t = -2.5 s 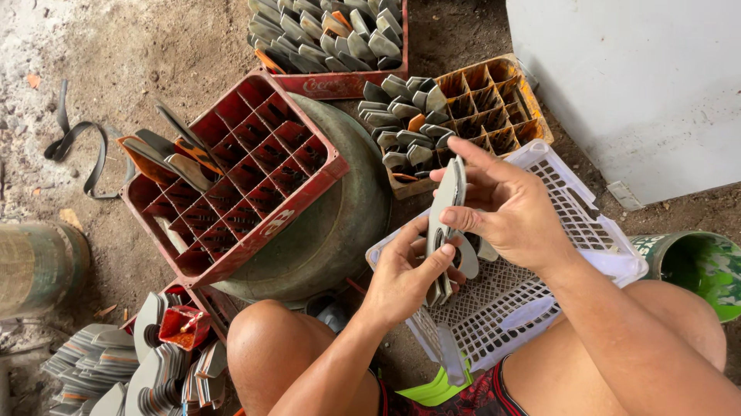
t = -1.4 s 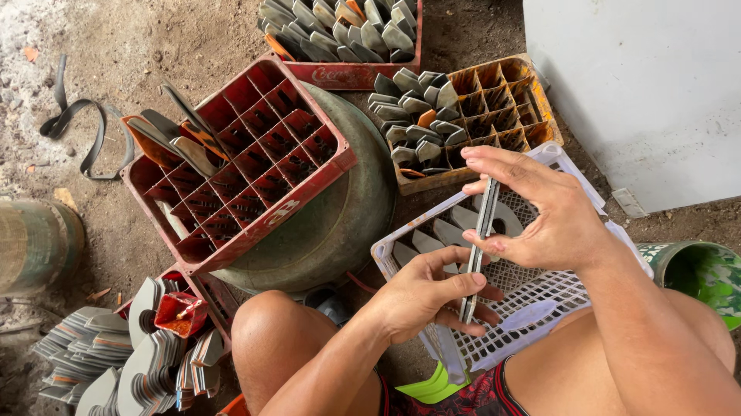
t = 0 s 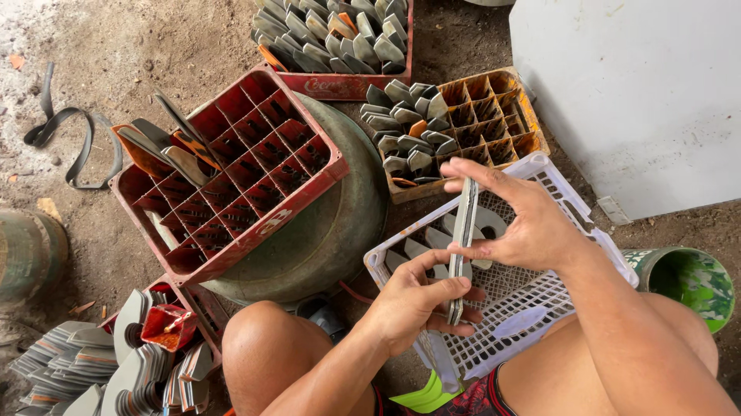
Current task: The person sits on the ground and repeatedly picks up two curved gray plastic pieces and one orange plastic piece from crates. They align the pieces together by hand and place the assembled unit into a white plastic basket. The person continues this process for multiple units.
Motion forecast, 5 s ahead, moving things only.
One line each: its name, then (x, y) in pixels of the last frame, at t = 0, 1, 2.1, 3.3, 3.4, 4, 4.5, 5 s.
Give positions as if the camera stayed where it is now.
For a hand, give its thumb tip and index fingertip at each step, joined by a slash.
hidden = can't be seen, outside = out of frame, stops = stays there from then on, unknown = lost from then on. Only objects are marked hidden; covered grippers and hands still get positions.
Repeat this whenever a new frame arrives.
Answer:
stack of gray curved plastic pieces: (462, 246) (451, 236) (459, 247) (453, 245) (451, 237) (458, 258) (441, 240) (450, 260)
left hand: (464, 279)/(467, 261) (454, 270)/(455, 249) (430, 243)/(455, 286) (415, 234)/(452, 267) (411, 227)/(451, 255) (453, 249)/(458, 285) (419, 228)/(446, 254) (423, 227)/(451, 251)
right hand: (456, 259)/(452, 157) (457, 214)/(442, 187) (499, 158)/(465, 209) (476, 169)/(469, 201) (482, 157)/(466, 191) (487, 157)/(468, 213) (453, 158)/(435, 206) (436, 167)/(432, 209)

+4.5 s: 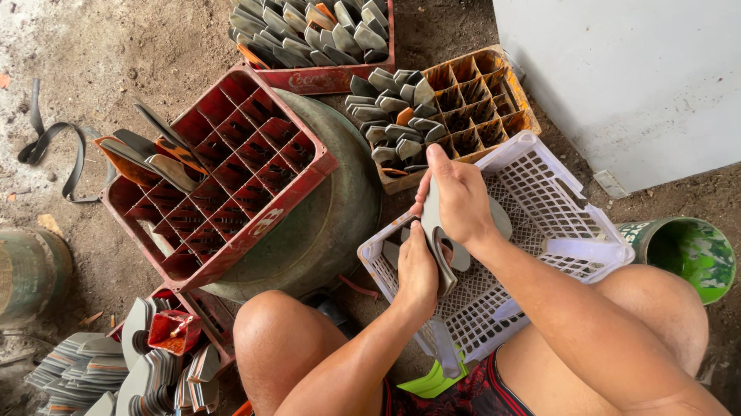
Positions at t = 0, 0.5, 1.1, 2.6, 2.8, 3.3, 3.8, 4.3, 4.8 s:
stack of gray curved plastic pieces: (433, 231) (444, 250) (446, 225) (484, 200) (484, 199) (480, 205) (491, 208) stops
bunch of gray and orange curved plastic pieces: (177, 165) (177, 165) (177, 165) (177, 165) (177, 165) (177, 165) (177, 165) (177, 165) (189, 148)
left hand: (411, 221)/(440, 245) (416, 219)/(445, 242) (424, 205)/(434, 221) (402, 272)/(381, 265) (405, 276)/(382, 271) (404, 288)/(379, 277) (386, 293)/(362, 280) (386, 272)/(371, 260) (386, 253)/(390, 251)
right hand: (437, 148)/(423, 197) (421, 158)/(421, 201) (460, 153)/(443, 196) (492, 211)/(498, 199) (492, 210)/(497, 196) (490, 218)/(496, 196) (426, 236)/(431, 231) (194, 151)/(169, 124) (195, 133)/(185, 118)

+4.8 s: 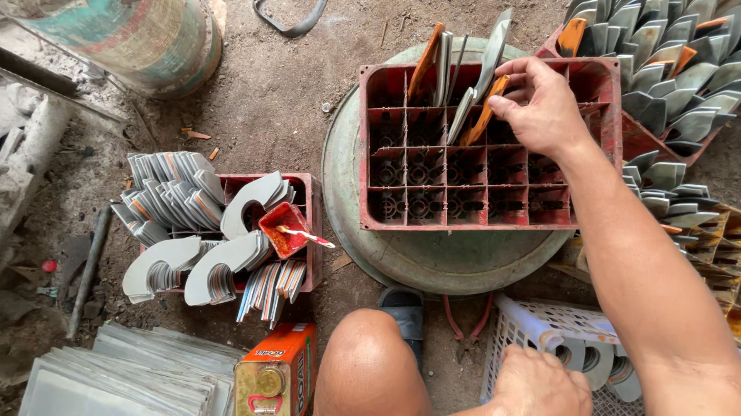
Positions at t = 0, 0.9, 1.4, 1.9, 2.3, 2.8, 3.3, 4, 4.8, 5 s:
bunch of gray and orange curved plastic pieces: (476, 113) (483, 113) (466, 112) (511, 84) (666, 208) outside outside outside outside outside
left hand: (567, 397)/(554, 383) outside/(561, 389) (571, 413)/(554, 382) (589, 407)/(564, 372) (631, 327)/(601, 261) outside outside outside outside outside
right hand: (490, 101)/(496, 76) (507, 79)/(514, 59) (458, 124)/(476, 85) (529, 59)/(535, 31) (708, 194)/(685, 139) outside outside outside outside outside

